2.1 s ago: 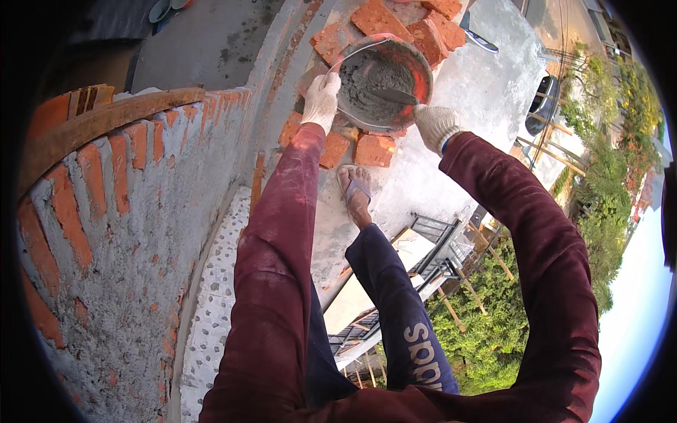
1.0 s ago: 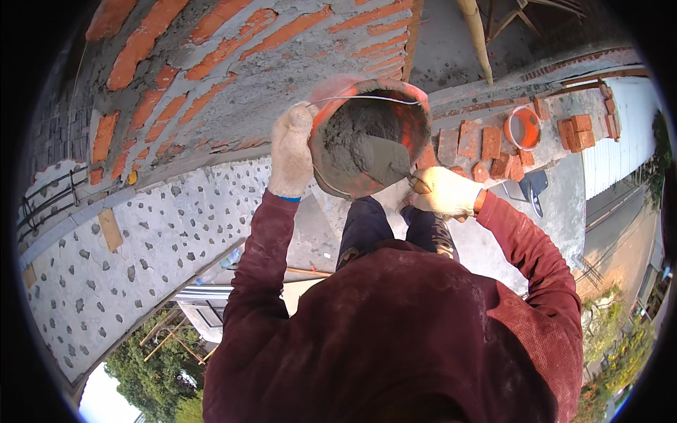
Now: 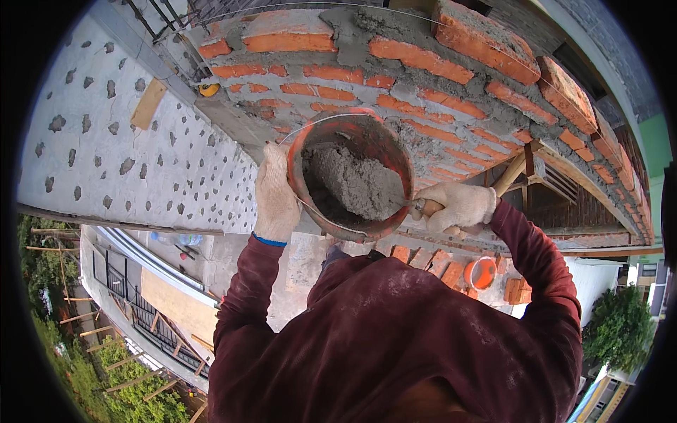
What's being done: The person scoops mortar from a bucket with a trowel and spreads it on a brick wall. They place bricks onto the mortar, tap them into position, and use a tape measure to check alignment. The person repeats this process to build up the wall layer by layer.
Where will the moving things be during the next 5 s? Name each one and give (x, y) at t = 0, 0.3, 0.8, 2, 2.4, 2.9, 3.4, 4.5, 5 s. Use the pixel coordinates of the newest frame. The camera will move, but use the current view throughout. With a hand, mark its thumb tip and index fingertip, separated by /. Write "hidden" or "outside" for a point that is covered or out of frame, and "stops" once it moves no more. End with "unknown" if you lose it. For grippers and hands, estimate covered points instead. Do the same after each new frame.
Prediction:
orange mortar bucket: (350, 174) (336, 158) (319, 152) (332, 172) (326, 161) (316, 157) (316, 165) (357, 185) (362, 189)
wooden-handled trowel: (379, 195) (405, 104) outside (414, 40) (325, 25) (395, 21) (362, 63) (375, 164) (355, 219)
left hand: (264, 149)/(298, 145) (248, 132)/(282, 130) (254, 138)/(277, 136) (291, 145)/(306, 158) (285, 140)/(305, 144) (275, 140)/(291, 150) (266, 147)/(284, 155) (308, 129)/(321, 152) (324, 134)/(331, 150)
right hand: (432, 227)/(422, 221) (491, 148)/(465, 136) (412, 18)/(408, 8) (490, 40)/(475, 51) (407, 8)/(376, 38) (472, 30)/(459, 30) (395, 113)/(405, 94) (419, 197)/(414, 181) (387, 237)/(392, 238)

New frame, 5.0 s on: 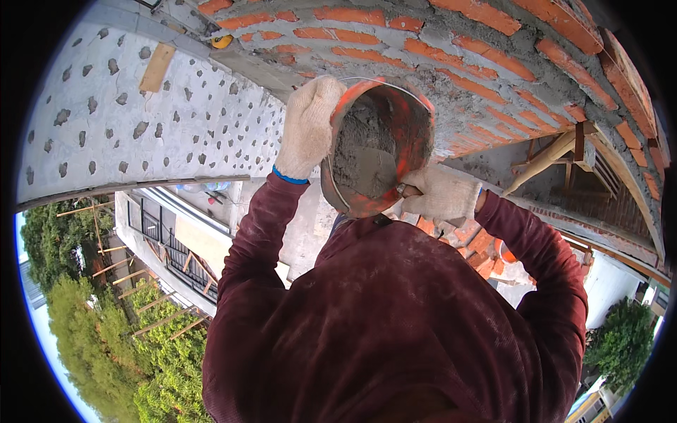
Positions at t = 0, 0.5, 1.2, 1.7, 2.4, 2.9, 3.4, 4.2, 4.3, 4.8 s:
orange mortar bucket: (378, 146) (266, 103) (246, 81) (253, 72) (262, 83) (270, 76) (289, 90) (270, 99) (284, 105) (349, 118)
wooden-handled trowel: (374, 174) (345, 92) outside outside outside (416, 2) outside outside outside outside
left hand: (332, 82)/(345, 99) (216, 101)/(250, 101) (220, 84)/(250, 84) (237, 66)/(265, 68) (251, 76)/(273, 86) (257, 75)/(272, 91) (284, 82)/(291, 99) (262, 100)/(276, 111) (273, 100)/(286, 112) (330, 100)/(335, 116)
right hand: (408, 200)/(414, 201) (422, 132)/(422, 131) outside outside outside (464, 72)/(477, 55) unknown

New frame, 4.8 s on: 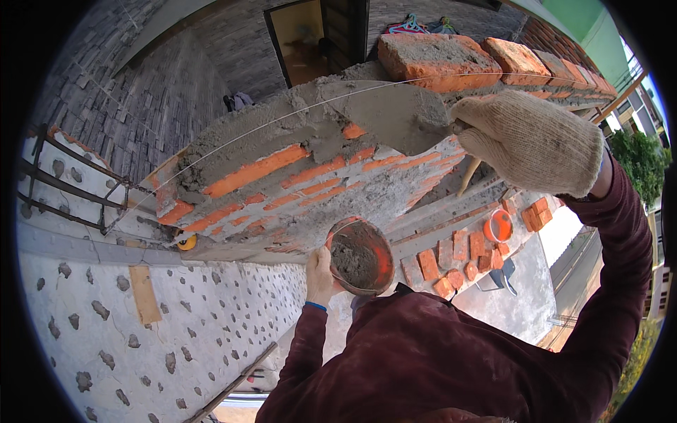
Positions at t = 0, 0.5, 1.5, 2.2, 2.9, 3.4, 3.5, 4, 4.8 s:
orange mortar bucket: (360, 256) (359, 256) (427, 257) (463, 253) stops
wooden-handled trowel: (400, 116) (346, 127) (485, 301) (442, 302) (444, 298) (442, 297) (441, 296) (438, 268) (491, 213)
mortar-stained red brick: (411, 271) (411, 271) (411, 271) (411, 271) (411, 271) (410, 267) (410, 265) (412, 265) (469, 229)
left hand: (320, 247)/(331, 256) (333, 244)/(339, 258) (395, 245)/(392, 255) (447, 265)/(440, 264) (420, 269)/(395, 273) (414, 281)/(393, 267) (414, 278)/(394, 268) (396, 264)/(398, 264) (461, 234)/(437, 217)
right hand: (502, 148)/(482, 120) (449, 104)/(459, 160) (469, 310)/(469, 314) (436, 312)/(433, 315) (441, 309)/(439, 311) (440, 308)/(436, 311) (439, 309)/(436, 311) (432, 284)/(429, 284) (468, 266)/(471, 245)

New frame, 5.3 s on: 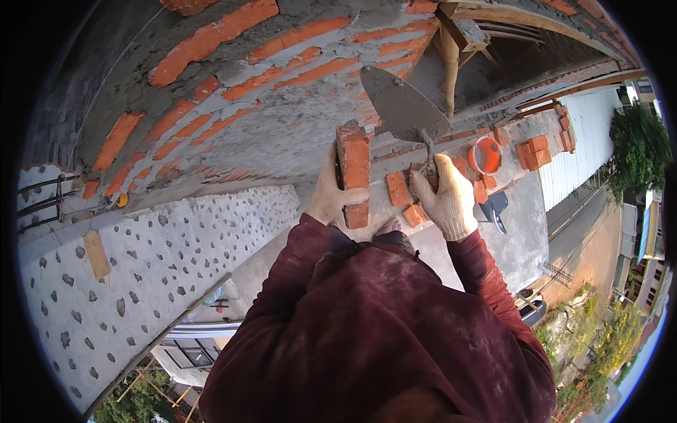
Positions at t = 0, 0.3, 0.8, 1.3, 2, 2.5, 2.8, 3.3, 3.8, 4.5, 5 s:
wooden-handled trowel: (407, 109) (343, 132) (408, 169) (431, 170) (423, 195) outside hidden hidden (102, 17) (91, 35) hidden
mortar-stained red brick: (354, 176) (321, 181) (117, 205) (95, 60) (123, 54) (125, 50) (133, 46) (124, 53) (124, 57) (126, 56) (119, 58)
left hand: (366, 192)/(345, 141) (333, 202)/(309, 144) (170, 248)/(97, 162) unknown
right hand: (416, 177)/(429, 164) (392, 167)/(392, 154) (410, 205)/(413, 203) (429, 205)/(432, 202) (418, 230)/(422, 229) (458, 88)/(440, 58) unknown

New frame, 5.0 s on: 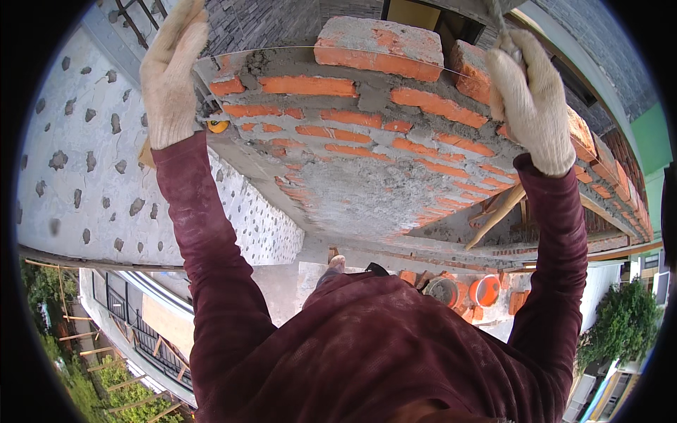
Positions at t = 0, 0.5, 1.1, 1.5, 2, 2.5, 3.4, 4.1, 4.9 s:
orange mortar bucket: (441, 293) (441, 293) (441, 293) (440, 297) (446, 290) (449, 261) (367, 258) (309, 213) (216, 177)
wooden-handled trowel: (501, 30) (474, 135) (439, 322) (439, 304) (428, 297) (452, 254) (381, 207) (317, 226) (267, 142)
left hand: (201, 27)/outside (408, 274)/(425, 261) (431, 289)/(417, 277) (430, 285)/(422, 284) (439, 275)/(431, 273) (440, 238)/(424, 241) (353, 215)/(324, 218) (283, 205)/(274, 219) (190, 181)/(198, 196)
right hand: (490, 54)/(490, 47) (480, 182)/(485, 180) (425, 338)/(432, 337) (429, 314)/(428, 315) (427, 316)/(430, 313) (454, 287)/(459, 280) (413, 242)/(416, 232) (351, 245)/(347, 247) (332, 135)/(326, 158)

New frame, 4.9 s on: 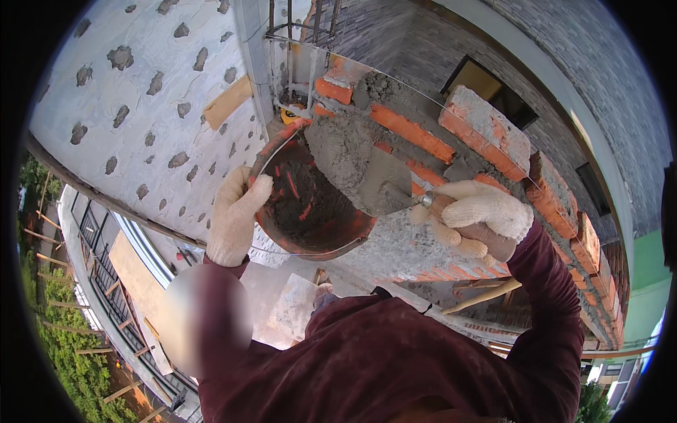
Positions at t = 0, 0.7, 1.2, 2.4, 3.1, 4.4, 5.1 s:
orange mortar bucket: (315, 192) (287, 185) (277, 164) (289, 174) (294, 176) (395, 274) (412, 297)
wooden-handled trowel: (379, 182) (431, 56) (410, 55) (439, 91) (386, 77) (372, 201) (387, 206)
left hand: (261, 176)/(259, 193) (239, 179)/(240, 195) (245, 163)/(243, 175) (257, 173)/(254, 183) (267, 167)/(262, 182) (352, 206)/(326, 208) (372, 226)/(347, 216)
right hand: (452, 210)/(426, 220) (482, 88)/(485, 110) (454, 100)/(453, 88) (508, 63)/(495, 80) (437, 59)/(445, 68) (412, 243)/(409, 225) (424, 250)/(422, 239)

